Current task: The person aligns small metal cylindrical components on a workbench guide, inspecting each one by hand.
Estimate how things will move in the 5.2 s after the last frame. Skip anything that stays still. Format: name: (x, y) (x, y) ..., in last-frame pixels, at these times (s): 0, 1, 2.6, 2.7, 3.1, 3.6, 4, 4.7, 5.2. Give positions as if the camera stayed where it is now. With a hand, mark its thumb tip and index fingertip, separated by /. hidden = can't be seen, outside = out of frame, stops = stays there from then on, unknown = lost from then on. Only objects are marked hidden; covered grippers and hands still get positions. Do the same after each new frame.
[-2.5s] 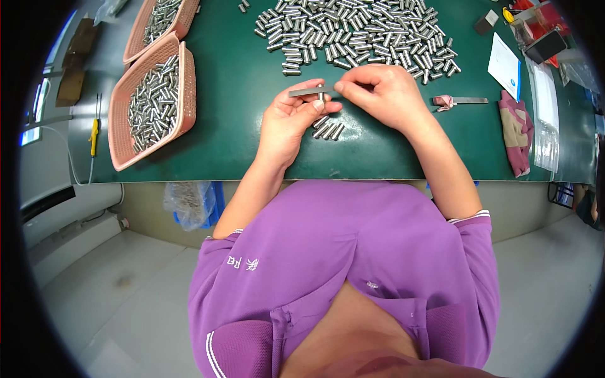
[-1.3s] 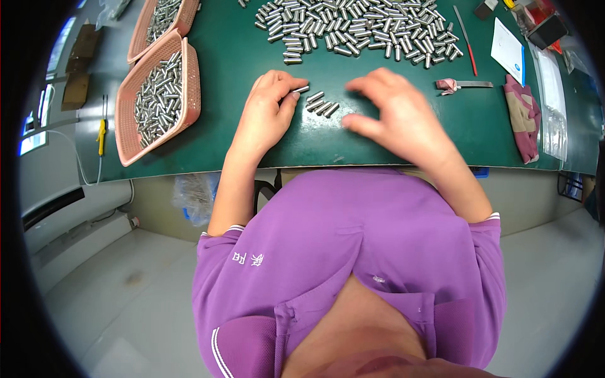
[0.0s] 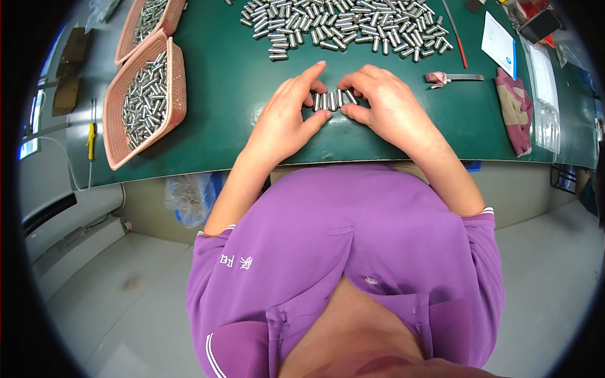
pair of small metal cylinders: (320, 101) (337, 101) (356, 101) (356, 101) (356, 101) (342, 101) stops
bunch of three small metal cylinders: (340, 98) (356, 97) (373, 93) (373, 93) (373, 93) (373, 93) (361, 99) stops
left hand: (323, 116)/(323, 65) (340, 119)/(337, 61) unknown
right hand: (350, 110)/(348, 88) (369, 107)/(358, 85) (390, 103)/(381, 77) (390, 103)/(381, 78) (384, 106)/(375, 81) (378, 109)/(368, 84) (371, 114)/(360, 93) (374, 90)/(377, 78) (362, 113)/(363, 90)

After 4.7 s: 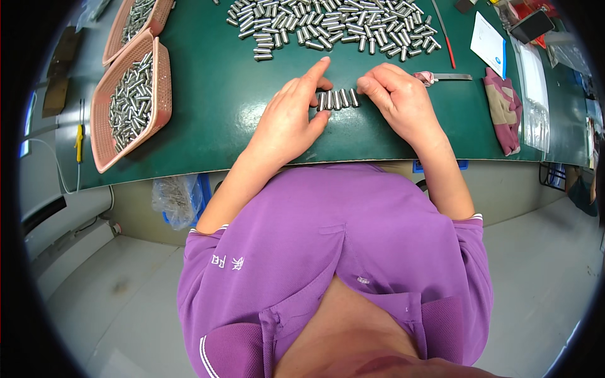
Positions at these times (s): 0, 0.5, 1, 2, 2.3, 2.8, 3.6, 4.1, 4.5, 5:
pair of small metal cylinders: (325, 100) (323, 99) (325, 97) (326, 109) (327, 108) (324, 109) (322, 111) (311, 86) (327, 84) (339, 88)
bunch of three small metal cylinders: (345, 98) (342, 98) (342, 96) (346, 109) (346, 110) (346, 111) (338, 111) (356, 78) (369, 83) (371, 79)
left hand: (323, 114)/(327, 59) (320, 113)/(328, 57) (329, 107)/(328, 89) (330, 118)/(337, 84) (321, 121)/(334, 82) (313, 118)/(326, 70) (322, 119)/(327, 100) (313, 89)/(315, 81) (313, 69)/(333, 82) (327, 80)/(340, 81)
right hand: (360, 89)/(362, 78) (347, 113)/(348, 90) (349, 107)/(345, 87) (348, 119)/(353, 103) (350, 120)/(353, 102) (358, 120)/(359, 95) (343, 117)/(340, 104) (362, 85)/(360, 72) (383, 70)/(362, 73) (380, 68)/(361, 72)

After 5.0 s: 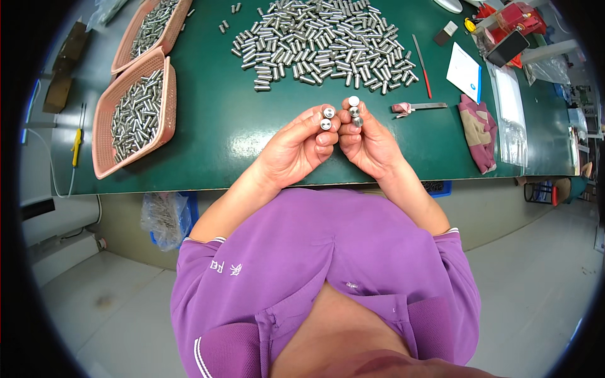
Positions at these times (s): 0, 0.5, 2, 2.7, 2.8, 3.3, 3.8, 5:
pair of small metal cylinders: (327, 118) (327, 119) (319, 120) (310, 120) (310, 120) (310, 120) (311, 124) (130, 122)
bunch of three small metal cylinders: (354, 111) (353, 110) (337, 115) (344, 108) (342, 105) (336, 114) (341, 111) (138, 92)
left hand: (317, 111)/(328, 113) (315, 116)/(325, 111) (306, 115)/(320, 111) (299, 112)/(316, 106) (298, 113)/(315, 106) (299, 112)/(314, 106) (299, 113)/(317, 109) (130, 117)/(135, 110)
right hand: (363, 101)/(347, 105) (360, 104)/(346, 104) (345, 108)/(336, 102) (346, 106)/(347, 95) (347, 108)/(347, 95) (343, 120)/(341, 111) (347, 115)/(348, 106) (144, 94)/(139, 87)

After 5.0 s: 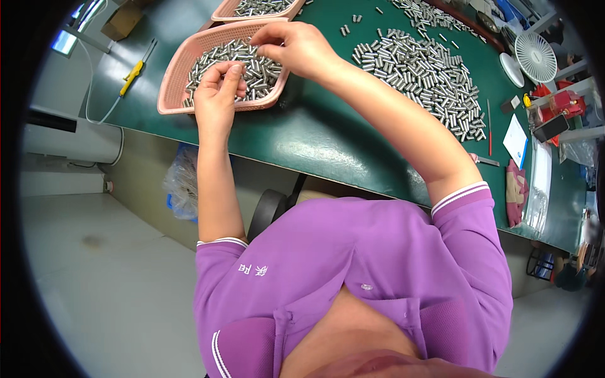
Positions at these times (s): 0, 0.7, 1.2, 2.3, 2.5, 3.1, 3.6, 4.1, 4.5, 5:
flat metal file with red handle: (490, 128) (490, 128) (490, 128) (490, 128) (490, 128) (490, 128) (490, 128) (498, 117) (451, 117) (423, 134)
pair of small metal cylinders: (232, 72) (422, 115) (439, 121) (434, 135) (433, 136) (428, 130) (417, 128) (420, 134) (417, 132) (418, 141)
left hand: (236, 66)/(241, 63) (417, 120)/(419, 104) (430, 125)/(430, 111) (425, 135)/(427, 122) (424, 137)/(429, 126) (423, 125)/(431, 127) (414, 122)/(424, 123) (416, 124)/(426, 127) (412, 122)/(421, 124) (414, 132)/(419, 131)
right hand: (260, 52)/(255, 43) (426, 121)/(418, 114) (443, 131)/(452, 120) (437, 145)/(448, 134) (436, 146)/(447, 137) (512, 154)/(517, 146) (515, 168)/(516, 163) (499, 135)/(499, 128) (456, 120)/(455, 127) (429, 136)/(442, 140)

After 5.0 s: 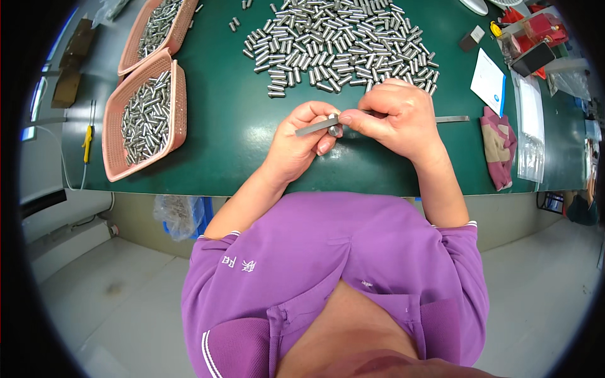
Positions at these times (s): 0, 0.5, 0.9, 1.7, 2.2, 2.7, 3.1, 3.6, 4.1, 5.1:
flat metal file with red handle: (328, 123) (347, 111) (327, 128) (371, 98) (344, 118) (359, 109) (345, 118) (352, 115) (350, 115) (343, 114)
pair of small metal cylinders: (335, 127) (331, 125) (335, 126) (327, 117) (333, 124) stops
right hand: (345, 117)/(369, 114) (357, 109)/(379, 110) (346, 119)/(373, 116) (377, 97)/(402, 100) (353, 114)/(383, 113) (370, 104)/(391, 104) (354, 113)/(379, 110) (362, 108)/(387, 105) (361, 109)/(389, 107) (357, 107)/(383, 105)

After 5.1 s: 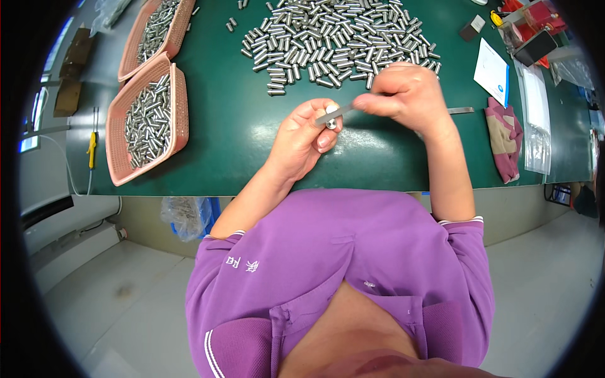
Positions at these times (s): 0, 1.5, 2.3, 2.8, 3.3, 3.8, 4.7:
flat metal file with red handle: (343, 111) (364, 99) (361, 99) (360, 103) (355, 107) (333, 127) (354, 109)
pair of small metal cylinders: (331, 117) (324, 108) (316, 107) (317, 109) (329, 117) (335, 122) (333, 121)
left hand: (322, 107)/(336, 110) (310, 102)/(327, 99) (305, 105)/(314, 96) (304, 105)/(317, 98) (316, 112)/(330, 108) (319, 112)/(336, 111) (321, 109)/(337, 112)
right hand: (358, 103)/(385, 99) (376, 93)/(398, 94) (371, 94)/(393, 96) (371, 100)/(393, 98) (365, 102)/(388, 101) (354, 115)/(378, 108) (362, 105)/(388, 102)

